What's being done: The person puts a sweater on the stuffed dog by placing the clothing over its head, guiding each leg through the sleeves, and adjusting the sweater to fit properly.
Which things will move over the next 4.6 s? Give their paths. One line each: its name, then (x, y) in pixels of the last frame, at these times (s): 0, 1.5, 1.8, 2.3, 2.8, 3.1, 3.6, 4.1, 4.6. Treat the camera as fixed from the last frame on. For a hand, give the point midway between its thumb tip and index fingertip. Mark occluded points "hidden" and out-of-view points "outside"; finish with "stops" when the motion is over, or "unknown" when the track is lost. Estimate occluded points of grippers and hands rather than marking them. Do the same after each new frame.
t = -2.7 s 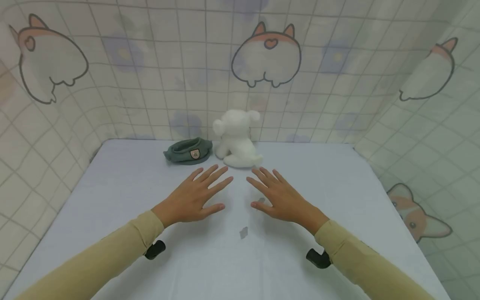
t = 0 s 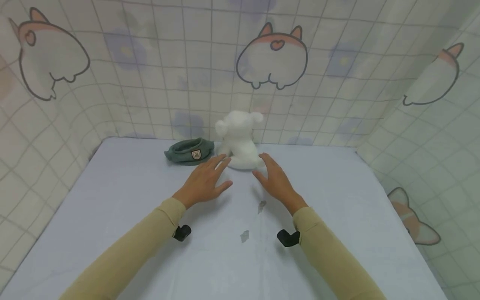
white stuffed dog: (239, 141) (239, 141) (239, 141) (239, 142) (240, 143) (246, 144) (248, 148) (245, 148) (242, 148)
left hand: (231, 169) (228, 160) (227, 159) (224, 157) (221, 155) (221, 152) (221, 149) stops
right hand: (256, 162) (249, 153) (248, 152) (244, 152) (249, 152) (254, 153) (254, 158) (249, 162) (247, 158)

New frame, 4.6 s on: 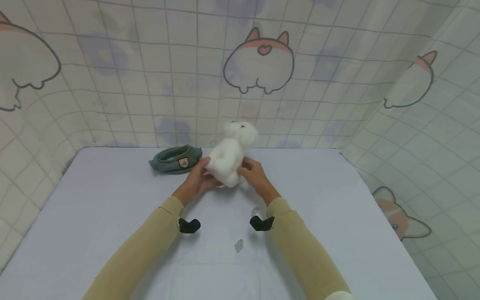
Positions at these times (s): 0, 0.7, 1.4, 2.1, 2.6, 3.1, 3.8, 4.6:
left hand: (213, 156) (215, 157) (219, 160) (223, 161) (223, 159) (225, 157) (222, 156) (218, 160)

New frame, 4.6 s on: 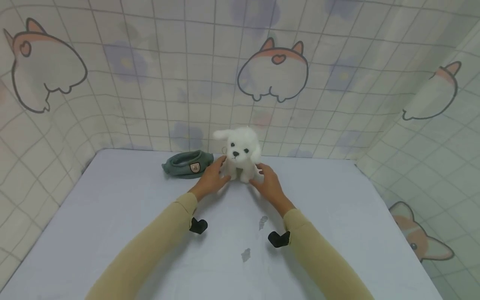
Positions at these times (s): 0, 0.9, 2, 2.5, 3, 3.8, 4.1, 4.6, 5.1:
green toy sweater with patch: (187, 164) (187, 164) (194, 169) (199, 177) (208, 187) (218, 194) stops
left hand: (228, 165) (212, 168) (198, 173) (205, 181) (216, 190) (214, 184) (211, 183) (208, 187) (213, 182)
right hand: (252, 171) (244, 177) (232, 181) (231, 180) (230, 179) (228, 179) (225, 181) (225, 186) (229, 185)

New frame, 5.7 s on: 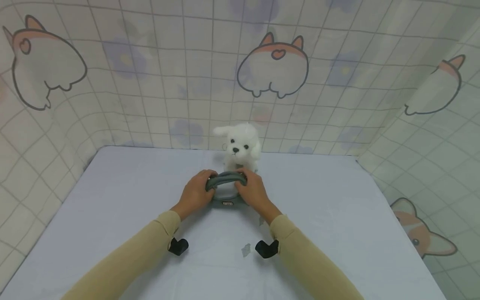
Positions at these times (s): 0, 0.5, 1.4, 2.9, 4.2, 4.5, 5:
white stuffed dog: (241, 150) (241, 150) (241, 150) (240, 144) (244, 162) stops
green toy sweater with patch: (227, 188) (229, 184) (235, 170) (240, 157) (244, 155) (244, 153) (243, 150)
left hand: (216, 181) (219, 171) (220, 158) (227, 142) (232, 151) (232, 153) (230, 155)
right hand: (235, 176) (237, 178) (249, 168) (251, 145) (257, 150) stops

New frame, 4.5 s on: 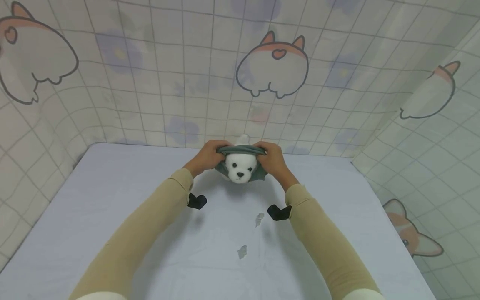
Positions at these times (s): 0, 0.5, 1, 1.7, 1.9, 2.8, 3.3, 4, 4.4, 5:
green toy sweater with patch: (241, 153) (241, 150) (240, 147) (238, 172) (238, 172) (237, 169) (233, 166) (239, 161) (239, 162) (237, 171)
left hand: (230, 153) (228, 154) (229, 152) (227, 152) (227, 151) (222, 164) (228, 170) (227, 162) (226, 157) (228, 155)
right hand: (254, 152) (253, 150) (252, 148) (252, 155) (254, 155) (240, 133) (232, 140) (254, 139) (262, 144) (260, 164)

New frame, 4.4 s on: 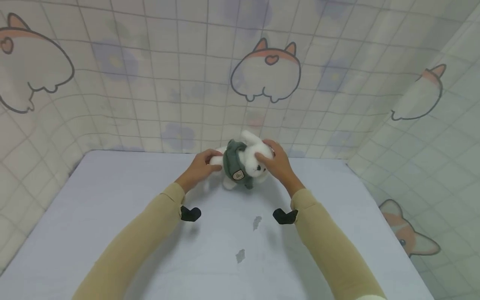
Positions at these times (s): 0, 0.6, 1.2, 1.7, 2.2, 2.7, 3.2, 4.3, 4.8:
white stuffed dog: (241, 163) (239, 174) (237, 175) (237, 175) (236, 176) (235, 177) stops
green toy sweater with patch: (235, 166) (233, 175) (232, 174) (231, 176) (230, 177) (228, 178) (226, 179) (223, 180) (222, 179)
left hand: (222, 161) (224, 159) (219, 157) (217, 158) (215, 161) (218, 161) (222, 159) (212, 164) (209, 167)
right hand: (258, 147) (257, 167) (246, 146) (245, 158) (239, 159) (235, 161) (232, 162) (234, 160) (237, 158)

